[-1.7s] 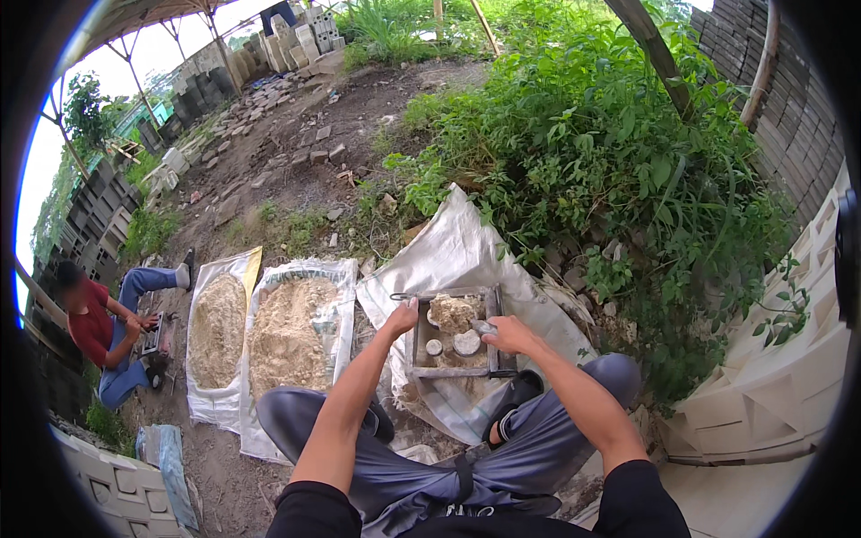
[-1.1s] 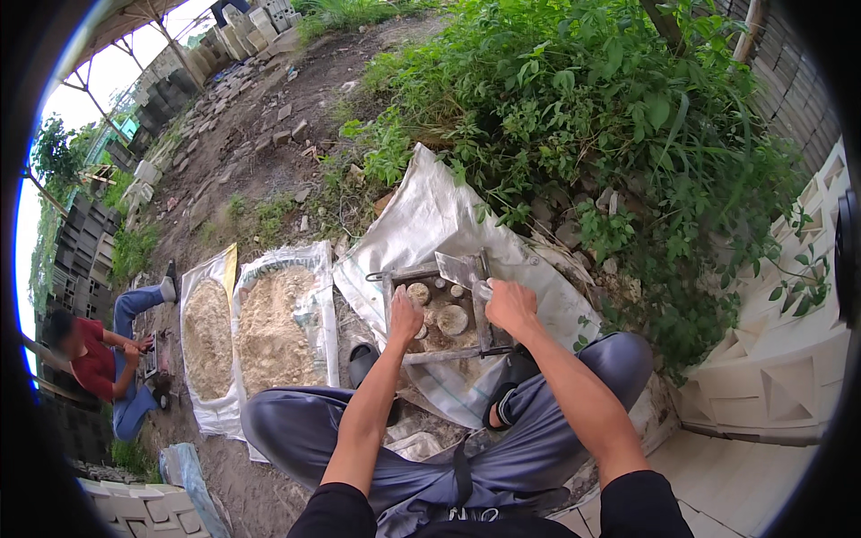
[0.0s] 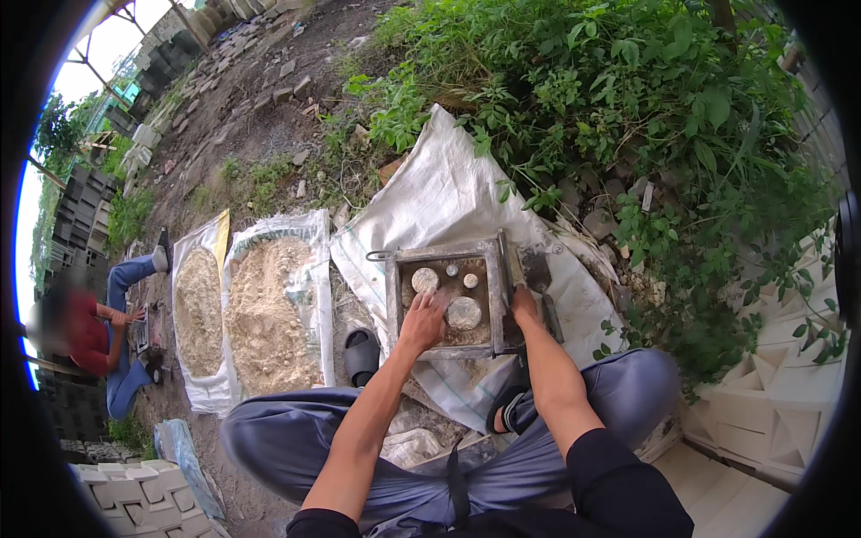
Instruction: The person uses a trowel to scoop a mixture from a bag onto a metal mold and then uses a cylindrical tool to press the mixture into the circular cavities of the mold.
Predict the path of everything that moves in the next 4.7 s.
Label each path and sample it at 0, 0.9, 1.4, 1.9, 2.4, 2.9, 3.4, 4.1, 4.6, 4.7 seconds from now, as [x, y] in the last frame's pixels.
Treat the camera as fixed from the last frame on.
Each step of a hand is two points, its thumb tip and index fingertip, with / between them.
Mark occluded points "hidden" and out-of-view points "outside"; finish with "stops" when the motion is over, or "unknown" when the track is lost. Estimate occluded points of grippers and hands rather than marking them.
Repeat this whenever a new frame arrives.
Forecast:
cylindrical metal tamping rod: [517, 280] [556, 256] [479, 290] [456, 313] [445, 306] [461, 307] [435, 295] [414, 290] [425, 299] [423, 303]
left hand: [439, 321]/[443, 297] [446, 328]/[426, 303] [423, 329]/[418, 314] [421, 327]/[417, 316] [379, 303]/[381, 282] [370, 317]/[370, 294] [366, 314]/[372, 298] [363, 299]/[362, 280] [376, 301]/[372, 285] [371, 302]/[367, 286]
right hand: [509, 303]/[513, 287] [534, 246]/[539, 270] [460, 275]/[467, 300] [441, 298]/[449, 318] [429, 277]/[435, 302] [456, 276]/[461, 304] [415, 277]/[424, 301] [395, 278]/[412, 293] [413, 287]/[427, 302] [408, 288]/[423, 304]

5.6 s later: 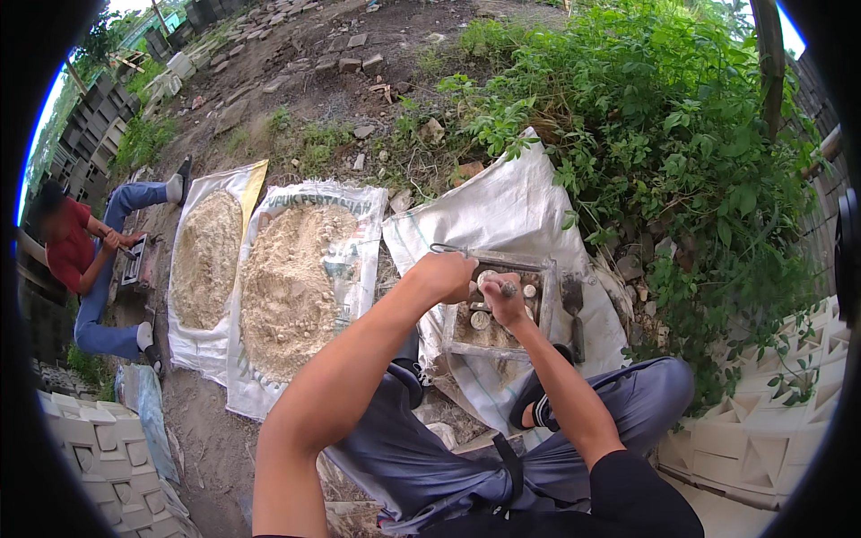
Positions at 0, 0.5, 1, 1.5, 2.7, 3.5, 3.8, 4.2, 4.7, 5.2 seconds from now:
left hand: [463, 289]/[460, 275] [459, 294]/[454, 280] [449, 283]/[443, 268] [455, 285]/[450, 273] [464, 287]/[460, 275] [458, 294]/[452, 280] stops
right hand: [482, 277]/[493, 295] [470, 269]/[482, 289] [477, 281]/[485, 295] [486, 294]/[493, 305] [493, 279]/[502, 298] [491, 284]/[496, 302] [485, 287]/[493, 299] [491, 291]/[498, 305] [485, 285]/[493, 300] [496, 284]/[501, 300]

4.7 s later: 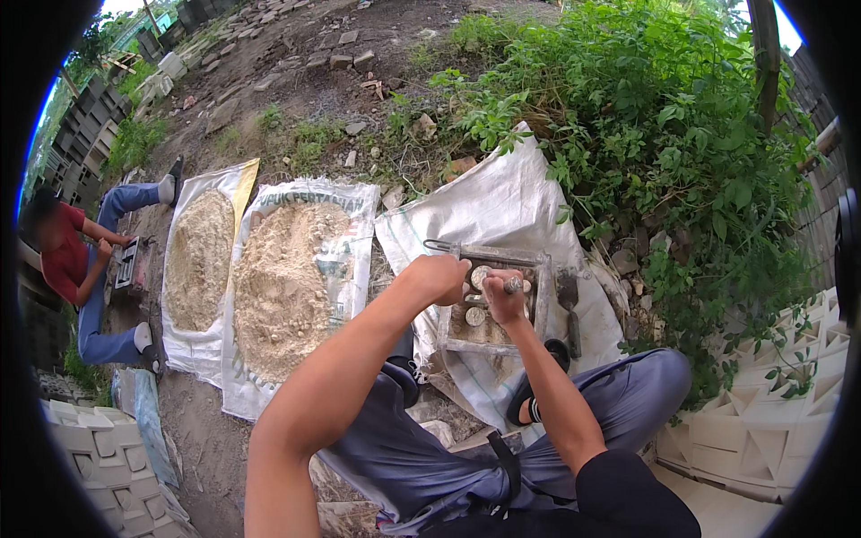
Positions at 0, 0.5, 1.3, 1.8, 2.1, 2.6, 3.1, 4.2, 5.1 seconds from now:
cylindrical metal tamping rod: [502, 289] [506, 292] [497, 310] [507, 290] [501, 296] [490, 265] [474, 260] [487, 250] [478, 303]
left hand: [457, 291]/[449, 276] [458, 290]/[450, 274] [460, 289]/[451, 274] [449, 289]/[446, 279] [458, 294]/[456, 279] [454, 292]/[447, 284] [438, 277]/[434, 266] [443, 275]/[440, 261] [444, 277]/[442, 260]
right hand: [482, 277]/[490, 292] [493, 276]/[498, 293] [481, 292]/[488, 302] [495, 269]/[500, 290] [483, 280]/[490, 297] [486, 246]/[481, 265] [464, 239]/[469, 257] [493, 216]/[489, 240] [475, 279]/[470, 305]

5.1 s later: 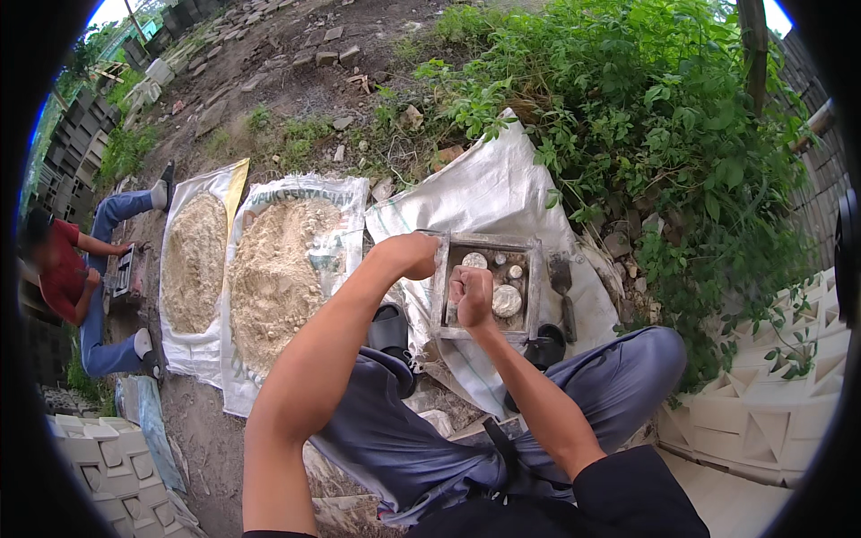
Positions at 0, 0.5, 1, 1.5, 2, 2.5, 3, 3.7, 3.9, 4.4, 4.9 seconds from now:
cylindrical metal tamping rod: [464, 291] [472, 306] [482, 308] [470, 301] [463, 301] [462, 301] [460, 295] [467, 302] [472, 316] [470, 314] [466, 306]
right hand: [460, 267]/[456, 292] [472, 286]/[468, 312] [488, 285]/[486, 310] [467, 290]/[470, 309] [469, 278]/[466, 301] [463, 280]/[457, 305] [457, 274]/[453, 298] [480, 287]/[476, 312] [479, 299]/[476, 323] [466, 289]/[468, 312] [465, 283]/[465, 307]

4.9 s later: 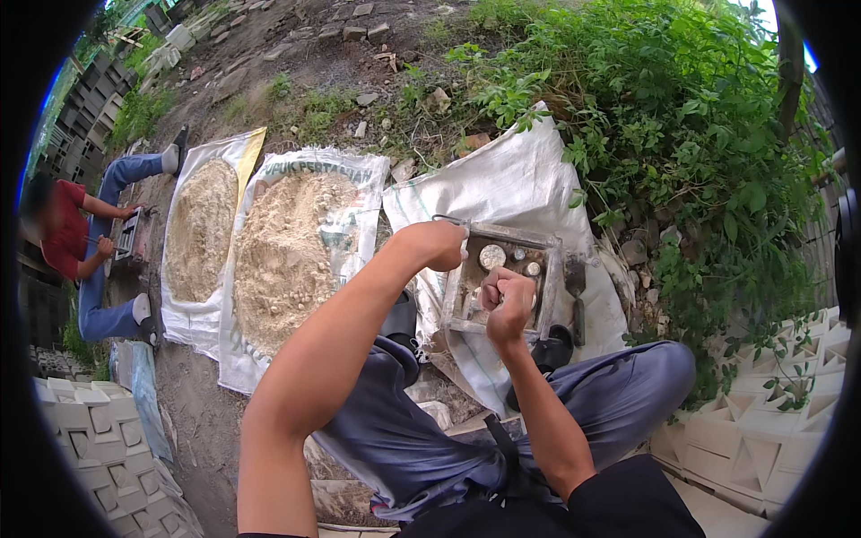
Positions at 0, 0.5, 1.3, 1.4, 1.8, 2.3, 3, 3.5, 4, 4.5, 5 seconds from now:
cylindrical metal tamping rod: [495, 299] [484, 283] [486, 277] [492, 289] [500, 284] [500, 280] [490, 278] [495, 284] [499, 281] [499, 286] [517, 293]
right hand: [497, 275]/[493, 300] [488, 264]/[483, 291] [492, 265]/[485, 283] [493, 271]/[486, 287] [500, 262]/[495, 283] [498, 261]/[496, 285] [497, 259]/[494, 283] [496, 263]/[494, 287] [499, 261]/[497, 286] [507, 268]/[502, 290] [531, 275]/[526, 295]

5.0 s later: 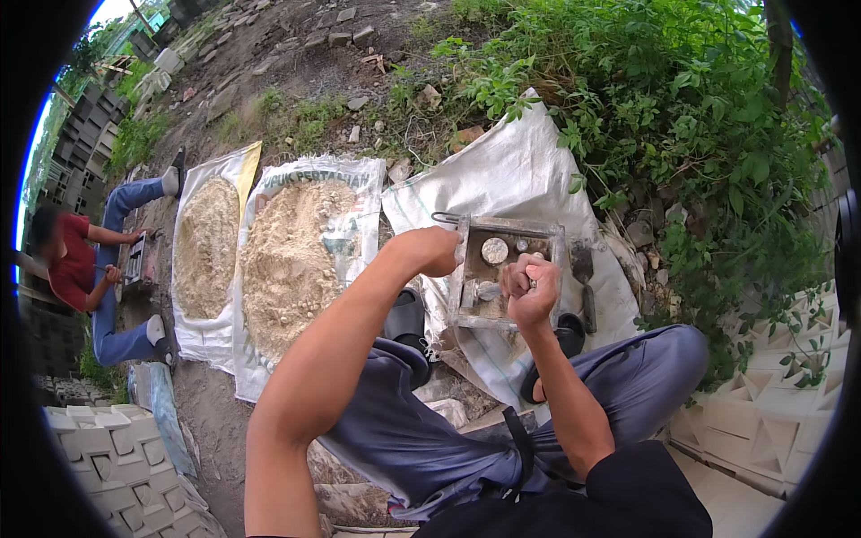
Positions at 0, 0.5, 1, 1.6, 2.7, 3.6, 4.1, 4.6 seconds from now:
cylindrical metal tamping rod: [513, 286] [511, 294] [491, 279] [476, 284] [506, 304] [506, 302] [491, 300] [506, 302]
right hand: [525, 267]/[522, 289] [528, 276]/[525, 298] [499, 263]/[497, 284] [479, 267]/[477, 290] [508, 288]/[507, 308] stops

